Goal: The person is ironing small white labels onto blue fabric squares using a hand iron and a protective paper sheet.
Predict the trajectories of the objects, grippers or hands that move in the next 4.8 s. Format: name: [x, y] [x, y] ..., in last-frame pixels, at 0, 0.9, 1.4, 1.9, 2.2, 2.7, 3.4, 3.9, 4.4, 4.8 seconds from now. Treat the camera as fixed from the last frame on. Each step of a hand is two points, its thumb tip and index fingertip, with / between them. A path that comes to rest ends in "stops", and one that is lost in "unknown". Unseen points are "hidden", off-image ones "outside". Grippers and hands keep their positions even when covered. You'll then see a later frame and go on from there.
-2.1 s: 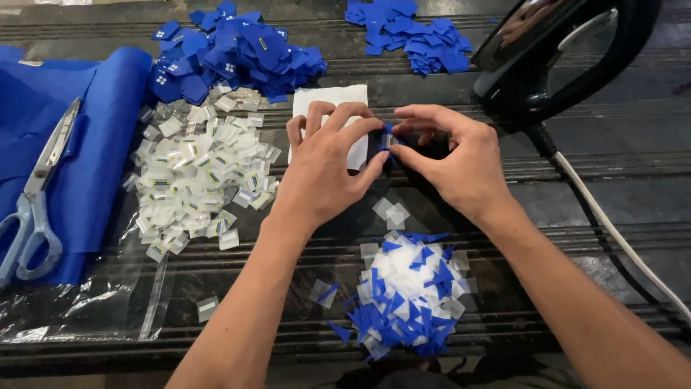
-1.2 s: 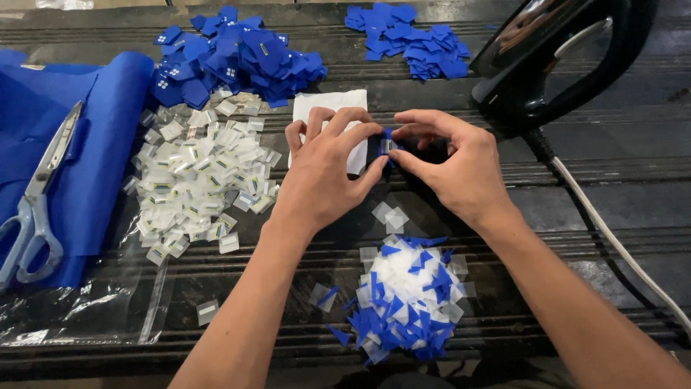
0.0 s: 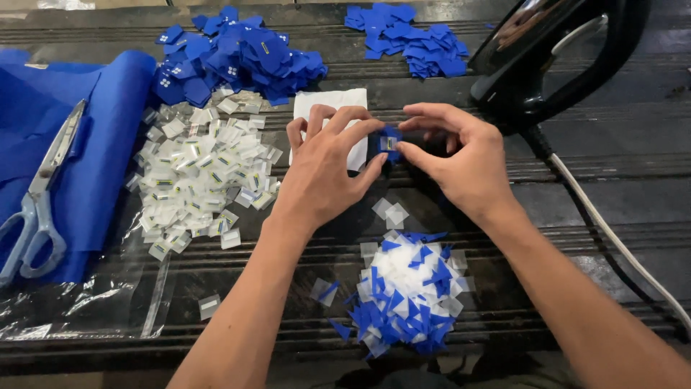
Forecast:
black clothes iron: [555, 59] [555, 59] [555, 59] [555, 59] [555, 59] [555, 59] [555, 59] [555, 59] [555, 59] [563, 24]
white protective paper sheet: [330, 117] [340, 113] [394, 127] [393, 135] [392, 139] [395, 153] stops
left hand: [379, 161]/[383, 129] [352, 136]/[358, 129] [366, 119]/[358, 98] [354, 123]/[344, 100] [356, 124]/[346, 103] [365, 122]/[345, 106] [355, 132]/[365, 115] [353, 128]/[363, 116] [363, 134]/[368, 116] [408, 172]/[377, 123]
right hand: [396, 148]/[400, 109] [413, 117]/[402, 100] [432, 113]/[422, 108] [414, 127]/[420, 112] [414, 133]/[420, 113] [418, 133]/[424, 114] [429, 128]/[421, 113] [447, 123]/[444, 113] [541, 81]/[590, 103] [585, 30]/[604, 48]

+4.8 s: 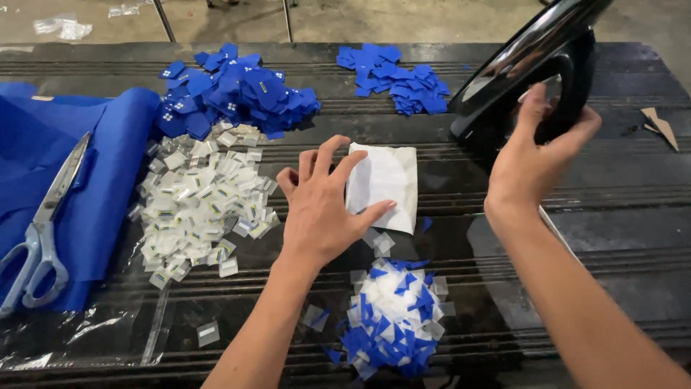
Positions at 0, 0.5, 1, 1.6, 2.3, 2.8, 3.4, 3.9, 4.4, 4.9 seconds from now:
black clothes iron: [525, 82] [515, 81] [461, 132] [487, 173] [473, 179] [467, 174] [470, 182] [476, 156] [498, 73] [507, 74]
right hand: [540, 93]/[558, 105] [554, 72]/[557, 88] [462, 108]/[496, 105] [457, 134]/[504, 145] [435, 153]/[480, 153] [433, 145]/[485, 148] [437, 155]/[488, 153] [456, 116]/[496, 132] [560, 48]/[550, 60] [569, 69]/[549, 90]

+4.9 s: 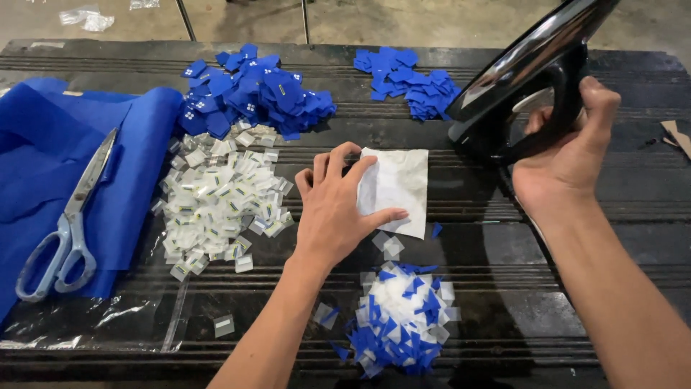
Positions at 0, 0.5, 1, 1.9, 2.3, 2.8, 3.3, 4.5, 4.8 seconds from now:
black clothes iron: [524, 86] [524, 87] [523, 89] [542, 80] [538, 103] stops
white protective paper sheet: [393, 191] [392, 192] [390, 193] [394, 187] [393, 182] [395, 179] [391, 180] [385, 170] [386, 171]
bunch of clear backing scraps: [389, 245] [389, 245] [389, 245] [389, 245] [389, 245] [389, 245] [389, 245] [391, 266] [390, 264]
left hand: [405, 215]/[374, 165] [405, 208]/[374, 162] [412, 248]/[389, 172] [411, 231]/[387, 186] [400, 210]/[390, 190] [386, 196]/[389, 193] [380, 188]/[383, 184] [364, 189]/[378, 177] [363, 190]/[377, 178]
right hand: [587, 87]/[565, 104] [550, 137]/[565, 155] [489, 146]/[542, 143] [500, 152]/[557, 161] [445, 176]/[444, 170] [445, 178]/[438, 173] [446, 174]/[436, 168] [386, 270]/[384, 269] [389, 267]/[388, 266]

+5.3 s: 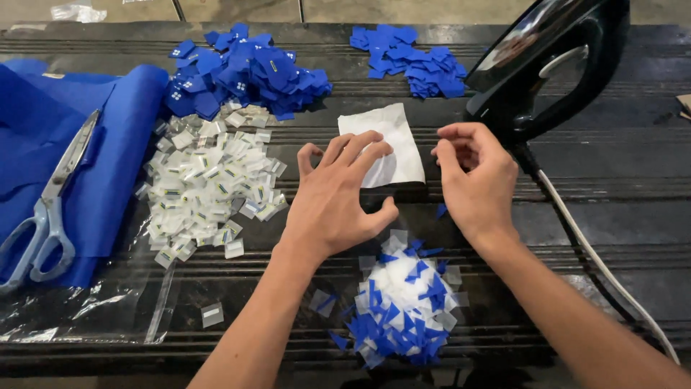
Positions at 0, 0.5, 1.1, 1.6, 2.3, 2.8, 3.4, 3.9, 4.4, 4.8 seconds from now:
white protective paper sheet: [383, 145] [383, 129] [377, 118] [349, 141] [341, 141] [337, 157] stops
small blue fabric piece: hidden [379, 156] [379, 148] [391, 153] [400, 150] [401, 147] [392, 161] [386, 156] [391, 150] [390, 149]
small label on clear backing: hidden hidden [379, 144] [390, 152] [400, 146] [404, 144] [391, 159] [390, 154] [392, 147] [392, 147]
left hand: [392, 204]/[391, 154] [368, 160]/[378, 148] [341, 148]/[359, 126] [352, 156]/[347, 160] [369, 148]/[375, 123] [365, 162]/[376, 124] [383, 146]/[382, 130] [374, 148]/[370, 126] [388, 157]/[375, 120] [384, 156]/[376, 120]
right hand: [445, 143]/[437, 134] [449, 144]/[437, 137] [398, 166]/[386, 154] [393, 164]/[402, 161] [395, 155]/[400, 131] [401, 155]/[416, 113] [393, 172]/[394, 128] [385, 170]/[390, 140] [393, 157]/[394, 146] [393, 154]/[394, 148]

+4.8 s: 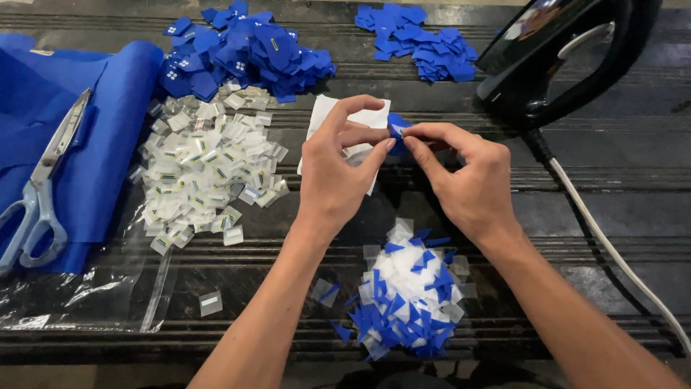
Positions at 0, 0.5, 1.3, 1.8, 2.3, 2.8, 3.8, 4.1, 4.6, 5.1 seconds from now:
small blue fabric piece: [397, 133] [399, 136] [394, 128] [396, 127] [404, 134] [398, 135] [378, 118] [378, 117] [382, 120] [405, 144]
small label on clear backing: [399, 131] [405, 133] [399, 235] [404, 227] [404, 227] [404, 227] hidden hidden hidden hidden
left hand: [391, 140]/[383, 101] [392, 142]/[384, 103] [381, 138]/[378, 109] [381, 136]/[377, 103] [391, 142]/[386, 105] [390, 147]/[373, 95] [370, 125]/[353, 95] [370, 125]/[352, 93] [370, 127]/[357, 95] [397, 151]/[398, 107]
right hand: [401, 139]/[401, 131] [410, 131]/[404, 128] [407, 235]/[404, 236] [414, 138]/[417, 129] [406, 134]/[427, 102] [404, 138]/[422, 109] [385, 223]/[378, 230] [391, 228]/[383, 236] [425, 122]/[412, 135] [399, 131]/[407, 98]

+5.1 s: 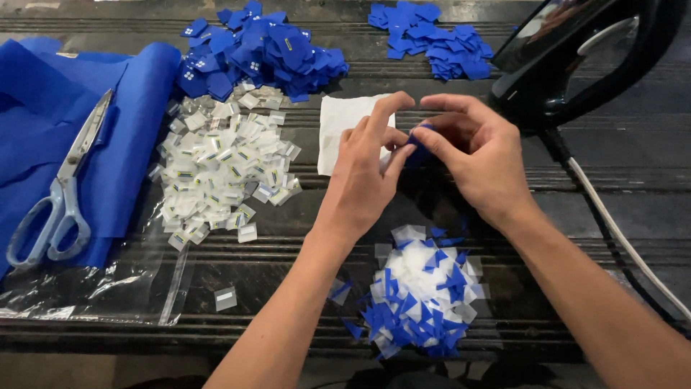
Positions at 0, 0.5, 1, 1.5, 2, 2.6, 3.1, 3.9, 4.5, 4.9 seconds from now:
small blue fabric piece: [419, 143] [408, 137] stops
left hand: [410, 150]/[413, 106] [404, 141]/[394, 94] [401, 141]/[387, 96] [400, 138]/[384, 95] [402, 138]/[383, 94] [396, 133]/[375, 91] [402, 137]/[379, 93] [400, 138]/[381, 92] [401, 140]/[384, 92] [408, 139]/[387, 92]
right hand: [413, 130]/[421, 97] [411, 138]/[420, 104] [412, 136]/[419, 107] [420, 132]/[423, 109] [417, 136]/[424, 105] [421, 129]/[428, 103] [418, 139]/[424, 103] [411, 146]/[419, 106] [414, 143]/[421, 108] [415, 140]/[420, 109]

